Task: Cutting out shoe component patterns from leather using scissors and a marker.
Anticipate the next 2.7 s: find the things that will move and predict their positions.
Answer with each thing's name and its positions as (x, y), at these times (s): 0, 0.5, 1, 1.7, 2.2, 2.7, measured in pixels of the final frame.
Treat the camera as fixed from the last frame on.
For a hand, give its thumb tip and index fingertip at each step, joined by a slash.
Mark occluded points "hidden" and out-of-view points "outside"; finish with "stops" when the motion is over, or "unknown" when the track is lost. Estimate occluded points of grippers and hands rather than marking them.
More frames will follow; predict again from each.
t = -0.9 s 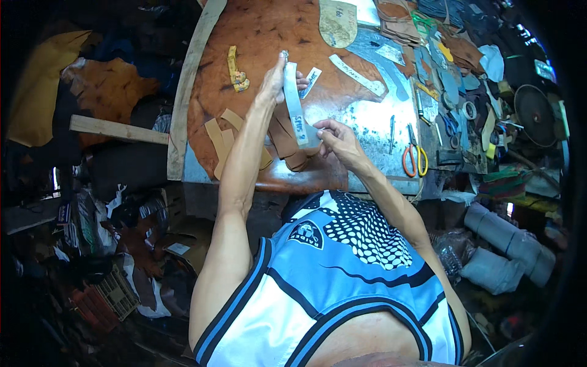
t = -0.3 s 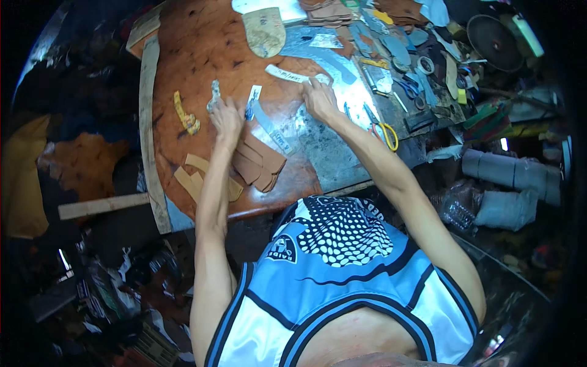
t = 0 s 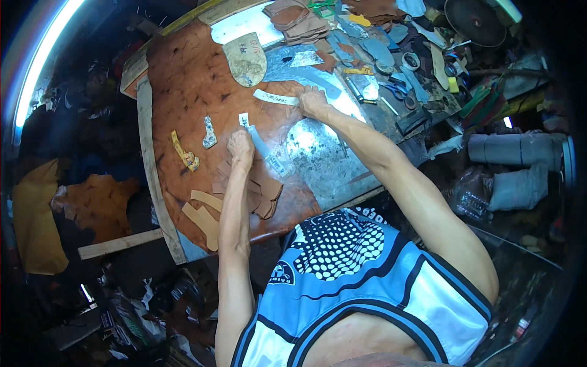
long white curved strip template: (285, 100) (306, 83) (302, 82) (296, 83) hidden hidden
short white template with dark blue end: (244, 123) (243, 111) (311, 92) (312, 95) (272, 110) (289, 106)
left hand: (251, 134)/(243, 134) (246, 118)/(248, 119) (310, 97)/(313, 98) (307, 97)/(313, 96) (259, 116)/(261, 117) (277, 111)/(276, 108)
right hand: (302, 102)/(301, 95) (323, 93)/(326, 85) (328, 100)/(324, 92) (329, 86)/(327, 82) (288, 116)/(288, 107) (301, 91)/(301, 83)

